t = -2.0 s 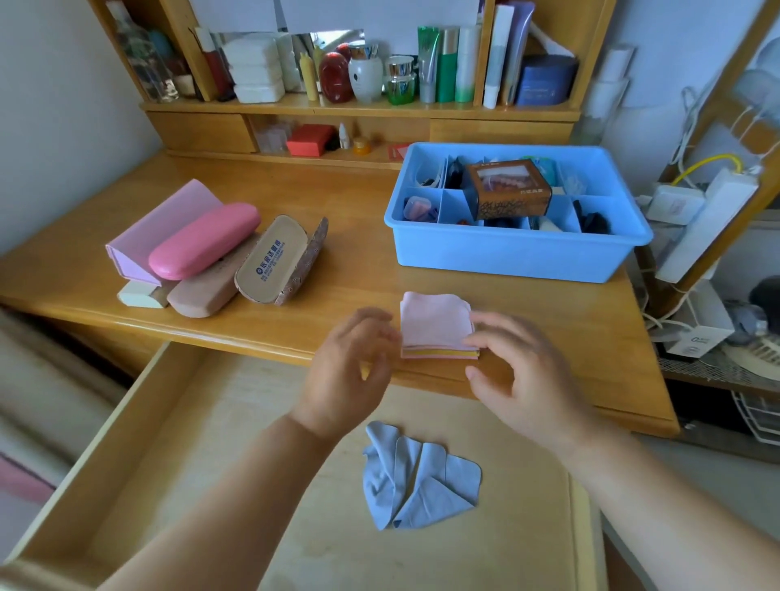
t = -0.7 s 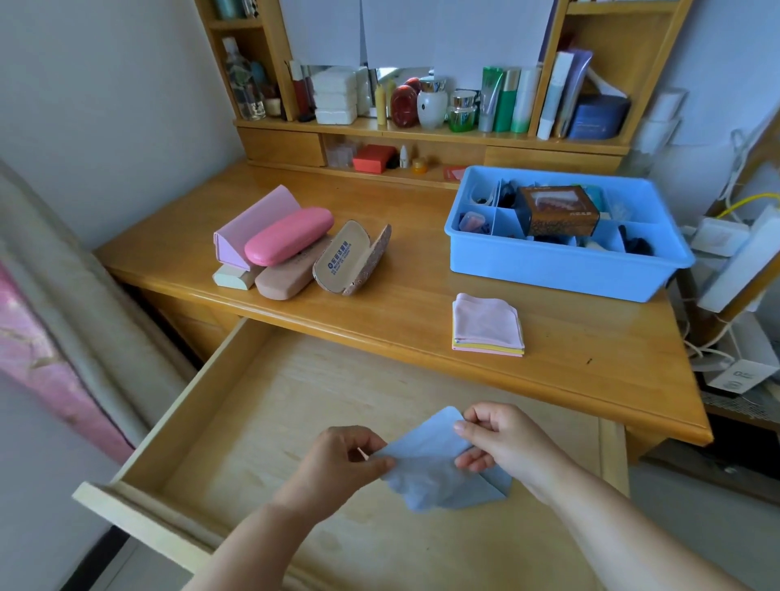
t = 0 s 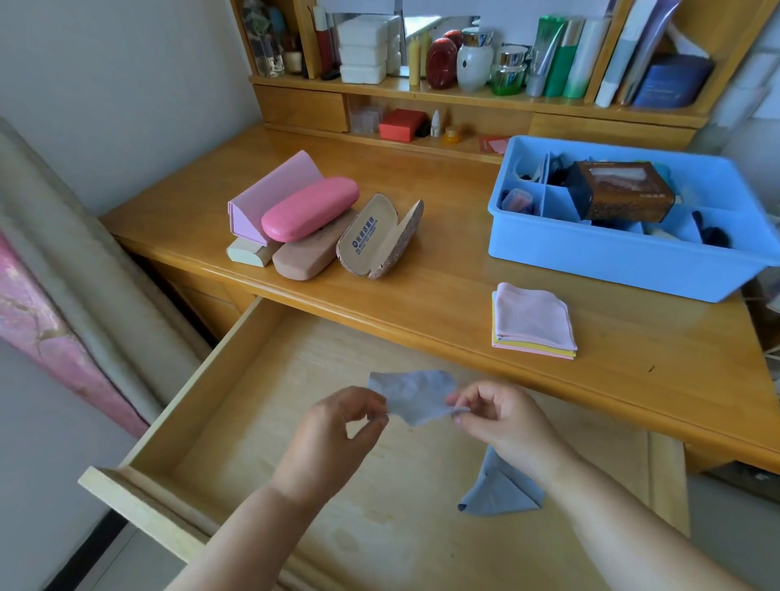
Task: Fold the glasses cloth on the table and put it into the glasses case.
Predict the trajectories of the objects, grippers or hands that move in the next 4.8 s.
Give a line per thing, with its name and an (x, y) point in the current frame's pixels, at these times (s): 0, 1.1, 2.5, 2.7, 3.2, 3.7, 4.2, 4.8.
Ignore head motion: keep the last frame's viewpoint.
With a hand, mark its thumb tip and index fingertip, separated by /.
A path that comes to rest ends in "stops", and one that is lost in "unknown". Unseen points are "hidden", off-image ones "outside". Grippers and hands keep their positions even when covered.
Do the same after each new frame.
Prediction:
light blue glasses cloth: (414, 396) (419, 432) (483, 514) (469, 492) (478, 450) (486, 479) (508, 473) (538, 397)
left hand: (381, 420)/(386, 418) (381, 418)/(383, 414) (460, 438)/(469, 439) (443, 416)/(458, 407) (401, 418)/(410, 414) (449, 453)/(450, 439) (506, 477)/(510, 439) (502, 398)/(527, 399)
right hand: (453, 422)/(458, 421) (445, 407)/(444, 409) (499, 489)/(509, 517) (501, 515)/(503, 512) (523, 435)/(516, 442) (503, 456)/(505, 484) (511, 454)/(487, 470) (548, 382)/(557, 369)

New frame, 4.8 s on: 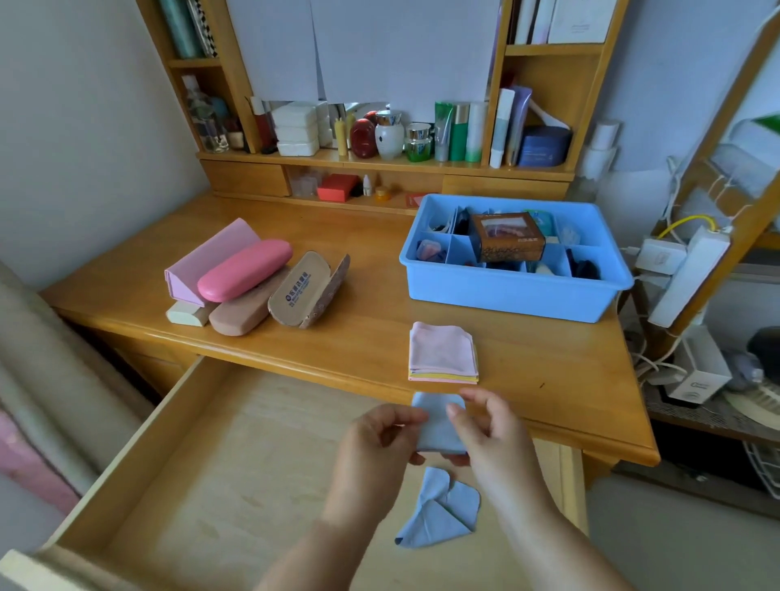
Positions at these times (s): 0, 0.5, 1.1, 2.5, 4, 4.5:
light blue glasses cloth: (439, 422) (442, 345) stops
light blue glasses cloth: (439, 511) (439, 511) (439, 509) (408, 526) (409, 516) (412, 514)
left hand: (409, 427)/(425, 424) (421, 347)/(428, 339) (424, 526)/(418, 507) (387, 542)/(383, 554) (362, 518)/(364, 524) (370, 496)/(368, 477)
right hand: (448, 407)/(453, 395) (448, 354)/(451, 316) (444, 522)/(447, 504) (445, 505)/(441, 511) (442, 509)/(446, 519) (443, 487)/(440, 475)

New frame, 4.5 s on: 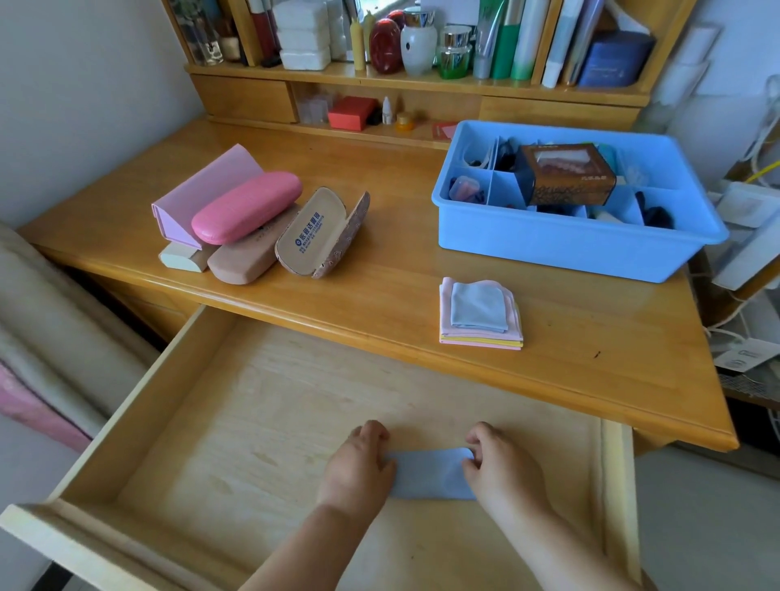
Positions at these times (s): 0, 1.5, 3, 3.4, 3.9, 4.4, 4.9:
light blue glasses cloth: (431, 474) (474, 539) (495, 547) (512, 545) (495, 519) (509, 502) (506, 320)
left hand: (389, 457)/(387, 438) (409, 484)/(405, 543) (477, 540)/(493, 508) (500, 568)/(513, 521) (429, 504)/(450, 508) (466, 493)/(474, 495) (460, 323)/(480, 301)
right hand: (467, 452)/(465, 440) (517, 491)/(518, 513) (500, 501)/(490, 530) (506, 494)/(496, 534) (516, 476)/(505, 493) (519, 457)/(509, 479) (514, 331)/(530, 305)

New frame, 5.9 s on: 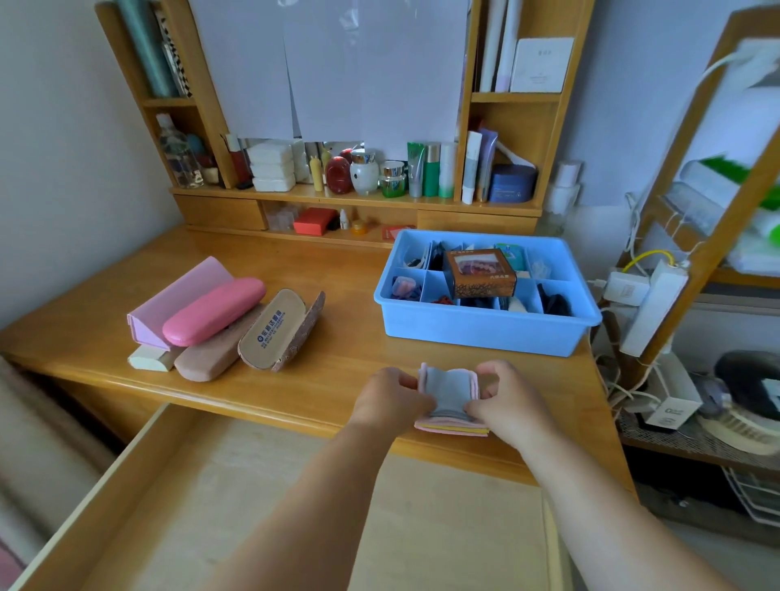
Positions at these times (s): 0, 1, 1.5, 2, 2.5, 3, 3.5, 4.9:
light blue glasses cloth: (447, 391) (448, 397) (448, 397) (448, 397) (448, 397) (436, 413) (442, 412) (392, 500)
stack of pink and yellow glasses cloths: (450, 402) (449, 407) (449, 407) (449, 407) (449, 407) (431, 416) (436, 413) (389, 516)
patterned glasses case with cream lining: (282, 330) (283, 346) (349, 403) (326, 409) (359, 383) (356, 382) (356, 379) (388, 467)
left hand: (432, 402)/(418, 391) (276, 384)/(271, 389) (287, 414)/(257, 387) (277, 398)/(294, 390) (319, 363)/(335, 365) (318, 363)/(333, 367) (319, 360)/(334, 365) (341, 425)/(375, 438)
right hand: (464, 406)/(474, 366) (334, 400)/(342, 398) (391, 409)/(378, 398) (461, 374)/(456, 359) (450, 401)/(452, 392) (469, 417)/(461, 414) (442, 443)/(451, 410) (405, 505)/(415, 503)

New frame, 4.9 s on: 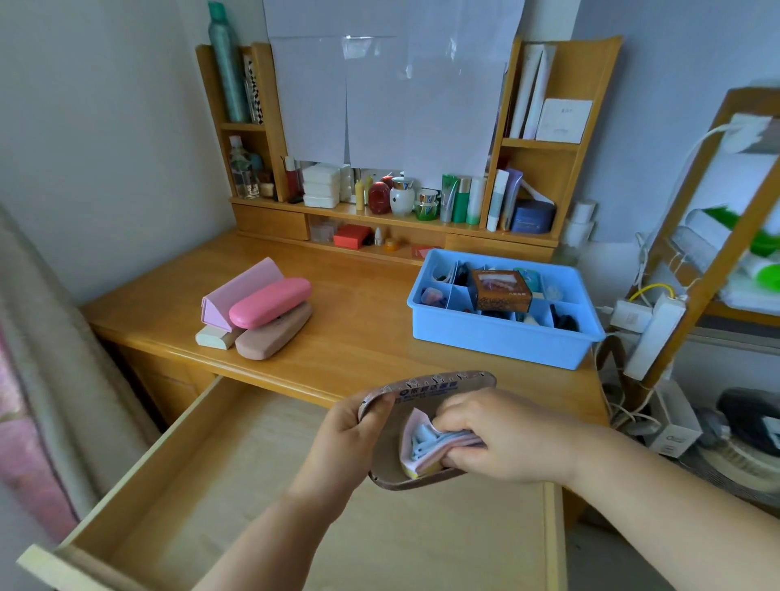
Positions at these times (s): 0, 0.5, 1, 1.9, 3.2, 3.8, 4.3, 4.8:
light blue glasses cloth: (429, 440) (430, 429) (431, 427) (429, 446) (433, 457) (432, 461) (419, 448) (400, 448)
stack of pink and yellow glasses cloths: (429, 446) (431, 439) (429, 441) (447, 452) (441, 458) (444, 464) (428, 457) (405, 449)
patterned glasses case with cream lining: (420, 429) (422, 421) (422, 428) (429, 427) (431, 445) (439, 450) (436, 453) (467, 464)
left hand: (388, 390)/(414, 402) (373, 388)/(398, 390) (375, 396)/(406, 395) (432, 460)/(434, 438) (411, 453)/(411, 445) (427, 465)/(429, 482) (424, 462)/(432, 457) (392, 454)/(402, 429)
right hand: (435, 453)/(442, 454) (465, 419)/(445, 413) (452, 434)/(454, 412) (469, 412)/(415, 427) (432, 482)/(427, 442) (434, 485)/(430, 450) (420, 469)/(422, 446) (463, 455)/(447, 444)

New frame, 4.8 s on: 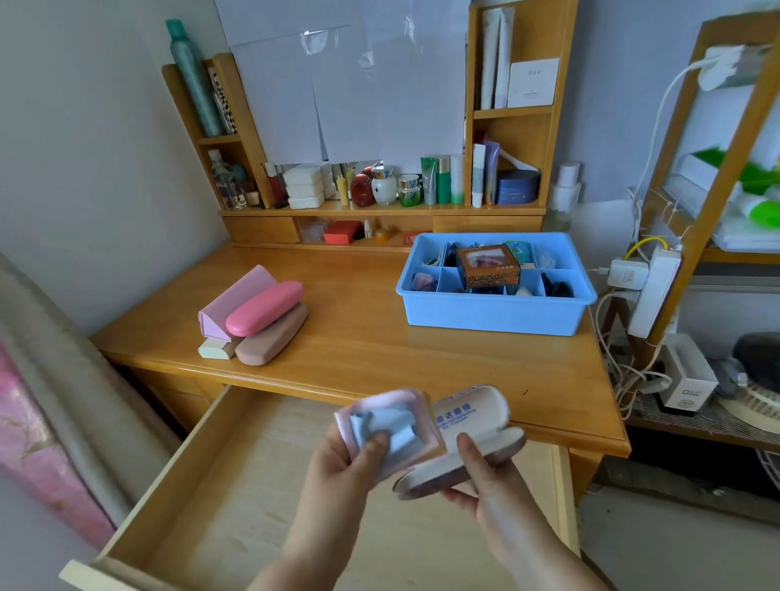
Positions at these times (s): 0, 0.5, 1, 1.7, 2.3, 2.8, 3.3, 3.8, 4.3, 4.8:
light blue glasses cloth: (389, 433) (345, 433) (368, 403) (386, 396) (407, 428) (419, 429) (408, 357) (455, 353) hidden hidden
stack of pink and yellow glasses cloths: (391, 433) (350, 438) (370, 405) (386, 400) (403, 428) (415, 425) (405, 354) (462, 344) (465, 380) (443, 403)
patterned glasses case with cream lining: (463, 441) (472, 424) (465, 374) (469, 341) (469, 341) (469, 341) (469, 341) (462, 376) (452, 405) (427, 400)
left hand: (384, 439)/(393, 414) (356, 441)/(355, 418) (377, 407)/(376, 381) (396, 405)/(397, 390) (403, 396)/(412, 390) (416, 404)/(423, 398) (408, 346)/(404, 335) (455, 338)/(464, 330) (430, 399)/(448, 394) (430, 461)/(447, 433)
right hand: (454, 433)/(444, 423) (489, 417)/(474, 405) (458, 374)/(455, 384) (400, 399)/(379, 415) (415, 416)/(395, 412) (427, 419)/(423, 415) (527, 332)/(543, 329) (495, 333)/(483, 340) (477, 352)/(457, 356) (470, 349)/(455, 354)

